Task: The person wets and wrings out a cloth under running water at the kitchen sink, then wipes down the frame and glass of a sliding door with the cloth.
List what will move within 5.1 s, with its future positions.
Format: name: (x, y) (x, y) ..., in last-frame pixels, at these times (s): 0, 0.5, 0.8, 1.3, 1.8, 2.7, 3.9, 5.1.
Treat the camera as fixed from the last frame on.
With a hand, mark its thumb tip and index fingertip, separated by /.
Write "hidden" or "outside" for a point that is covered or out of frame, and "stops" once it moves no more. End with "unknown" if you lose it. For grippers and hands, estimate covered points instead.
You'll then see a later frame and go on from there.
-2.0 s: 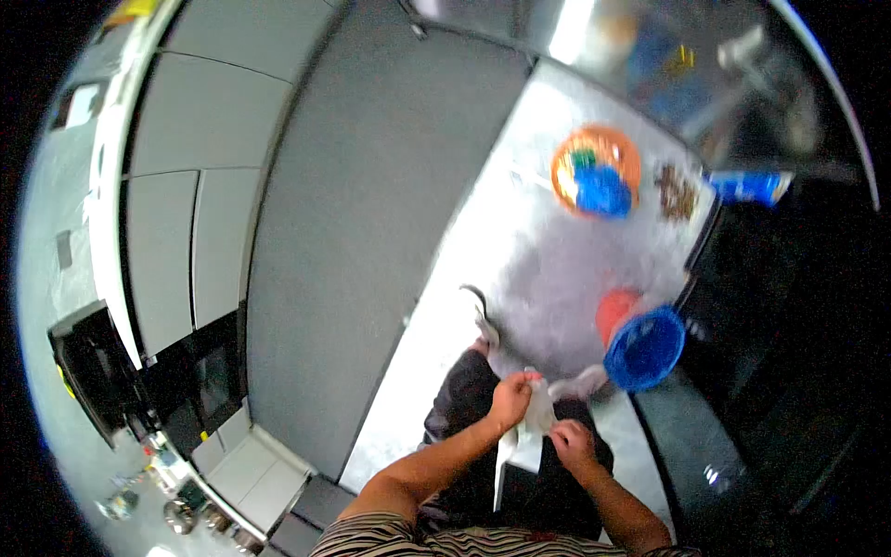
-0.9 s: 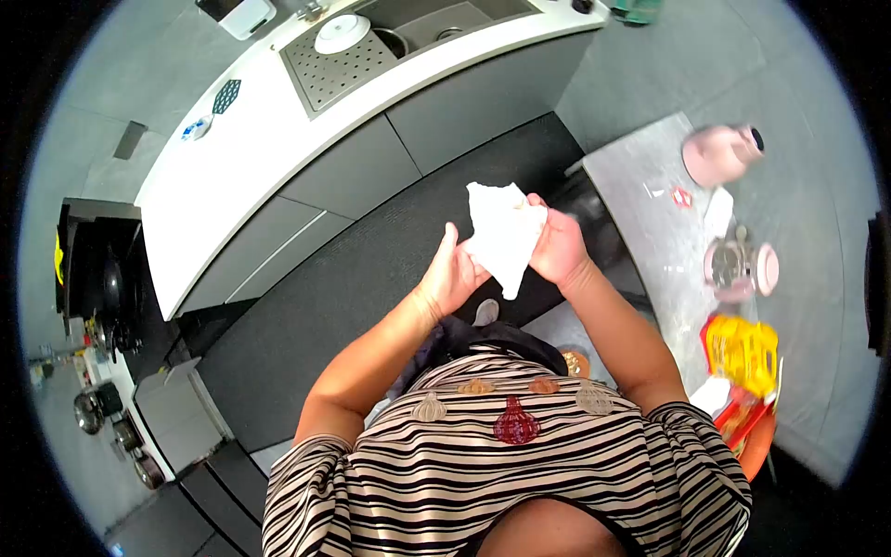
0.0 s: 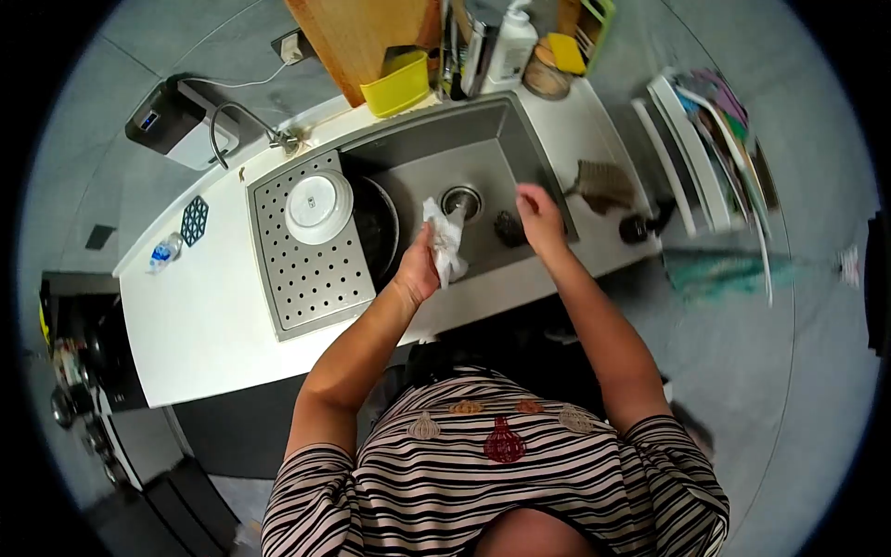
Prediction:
white cloth: (445, 240) (455, 206) (453, 188) (457, 205) (457, 208) (456, 199) (452, 196) (492, 141)
left hand: (427, 225)/(449, 225) (435, 200)/(452, 197) (435, 189)/(451, 182) (434, 198)/(449, 194) (435, 203)/(458, 203) (444, 189)/(453, 190) (439, 187)/(456, 187) (443, 138)/(447, 140)
right hand: (517, 199)/(518, 188) (459, 82)/(454, 74) (473, 170)/(475, 171) (458, 186)/(459, 197) (444, 192)/(454, 196) (458, 187)/(456, 196) (454, 190)/(460, 196) (484, 185)/(482, 191)

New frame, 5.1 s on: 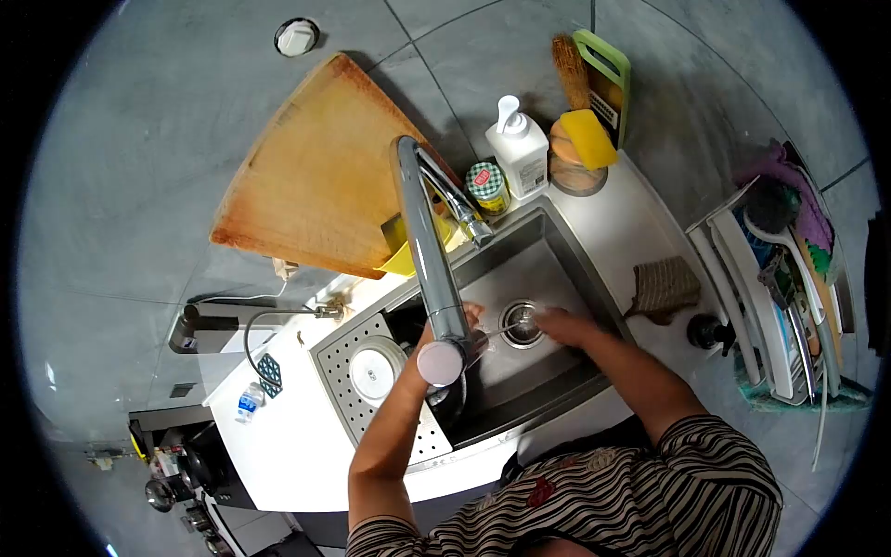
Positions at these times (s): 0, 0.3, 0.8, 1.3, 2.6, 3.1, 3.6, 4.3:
white cloth: (532, 282) (540, 265) (505, 155) (511, 150) (518, 352) (506, 401) (488, 427) (493, 392)
left hand: (475, 316)/(482, 311) (477, 195)/(499, 160) (495, 126)/(514, 100) (496, 124)/(514, 98) (496, 353)/(510, 345) (468, 379)/(497, 376) (446, 419)/(485, 417) (460, 386)/(489, 376)
right hand: (537, 322)/(537, 323) (536, 273)/(533, 281) (507, 149)/(503, 148) (511, 146)/(506, 142) (533, 330)/(513, 333) (493, 386)/(504, 382) (487, 381)/(478, 387) (507, 312)/(512, 325)

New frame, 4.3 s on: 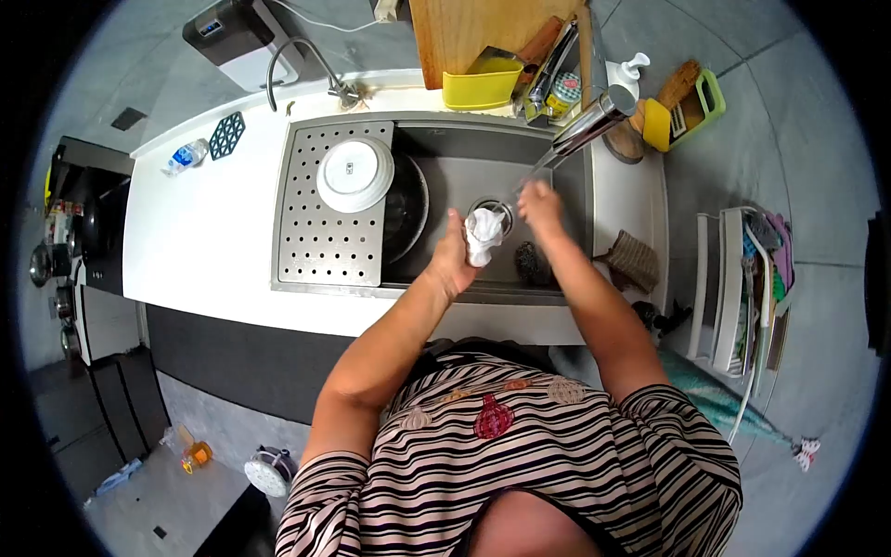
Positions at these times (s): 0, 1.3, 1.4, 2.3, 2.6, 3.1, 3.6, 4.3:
white cloth: (482, 234) (218, 424) (217, 435) (212, 496) (214, 507) (220, 535) (227, 548) outside
left hand: (455, 211)/(487, 217) (214, 438)/(217, 422) (227, 450)/(222, 441) (226, 511)/(225, 512) (228, 524)/(230, 520) (229, 539)/(229, 533) (231, 553)/(230, 549) outside
right hand: (524, 182)/(520, 196) (201, 412)/(203, 409) (202, 426)/(206, 422) (198, 479)/(198, 481) (199, 494)/(201, 492) (217, 536)/(220, 540) (216, 535)/(220, 533) outside

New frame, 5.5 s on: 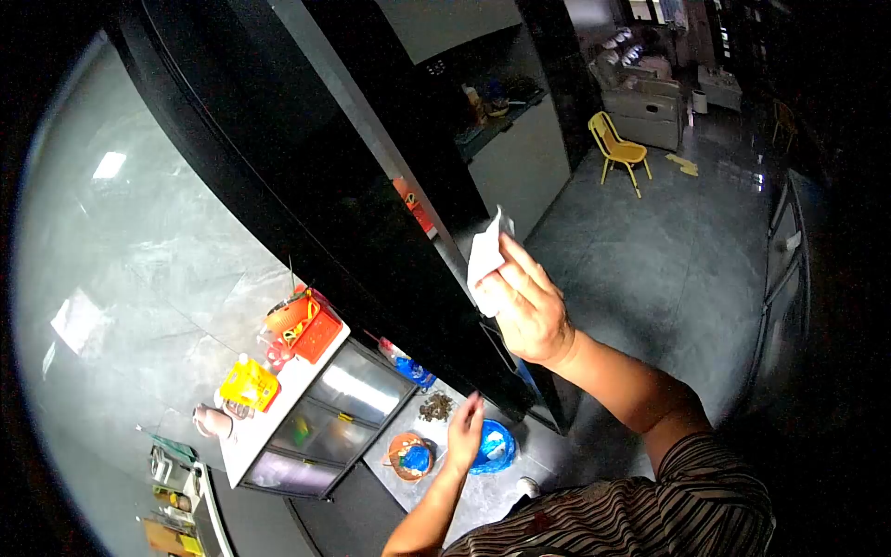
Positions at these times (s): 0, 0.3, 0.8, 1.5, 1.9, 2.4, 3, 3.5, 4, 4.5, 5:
white cloth: (486, 258) (505, 312) (452, 234) outside (349, 100) hidden (386, 143) (418, 201) (404, 179) (498, 314) (498, 315)
left hand: (483, 412)/(475, 400) (516, 365)/(493, 347) (510, 361)/(485, 343) (509, 361)/(483, 344) (507, 360)/(481, 343) (509, 360)/(482, 344) (506, 360)/(479, 344) (505, 358)/(481, 340) (503, 358)/(483, 343) (494, 357)/(484, 344) (489, 351)/(484, 347)
right hand: (500, 300)/(490, 278) (507, 348)/(501, 326) (467, 283)/(452, 247) outside (399, 109)/(363, 89) unknown

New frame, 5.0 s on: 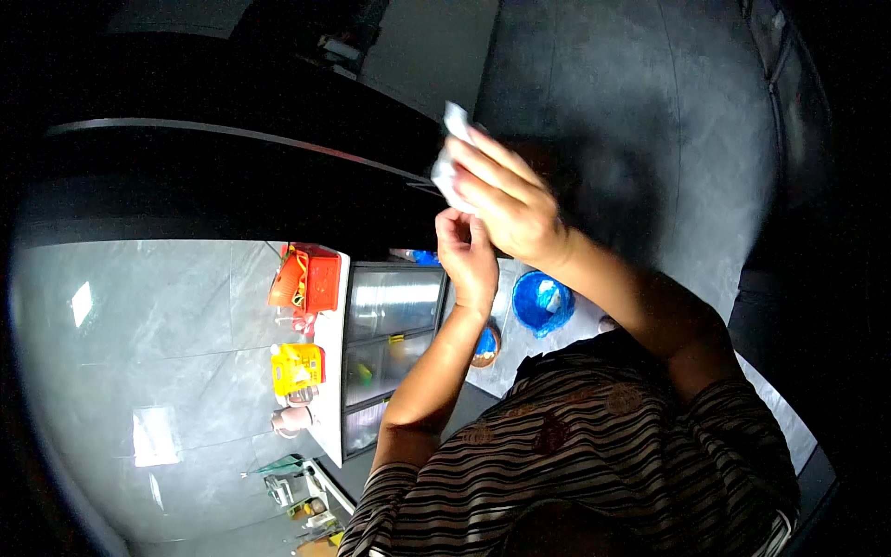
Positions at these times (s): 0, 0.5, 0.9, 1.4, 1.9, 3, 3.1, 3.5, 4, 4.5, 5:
white cloth: (451, 160) (440, 150) (476, 187) (494, 189) (488, 164) (315, 97) (442, 149) (178, 137) (341, 136) (530, 221) (549, 213)
right hand: (470, 195)/(460, 173) (450, 188)/(442, 171) (481, 199)/(476, 186) (502, 195)/(499, 183) (496, 173)/(495, 158) (370, 131)/(350, 132) (449, 176)/(440, 173) (233, 130)/(215, 131) (383, 162)/(370, 157) (533, 237)/(526, 235) (551, 214)/(551, 208)

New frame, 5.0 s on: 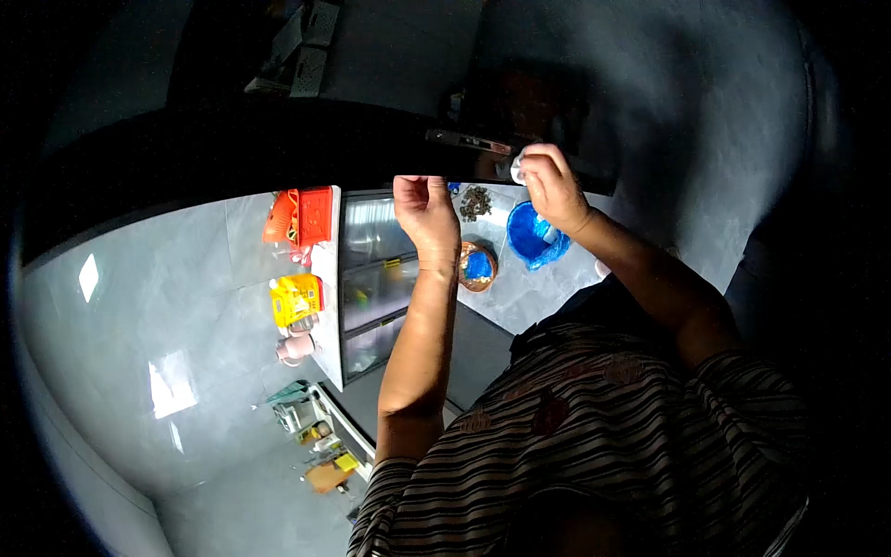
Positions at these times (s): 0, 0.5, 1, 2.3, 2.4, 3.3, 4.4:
white cloth: (518, 168) (546, 166) (544, 172) (232, 115) (195, 118) (184, 123) (416, 125)
black-framed glass sliding door: hidden hidden hidden (175, 184) (166, 188) (128, 205) (312, 157)
right hand: (520, 170)/(519, 164) (545, 167)/(547, 164) (544, 170)/(544, 164) (282, 104)/(244, 100) (252, 111)/(206, 103) (200, 124)/(170, 118) (444, 127)/(429, 122)

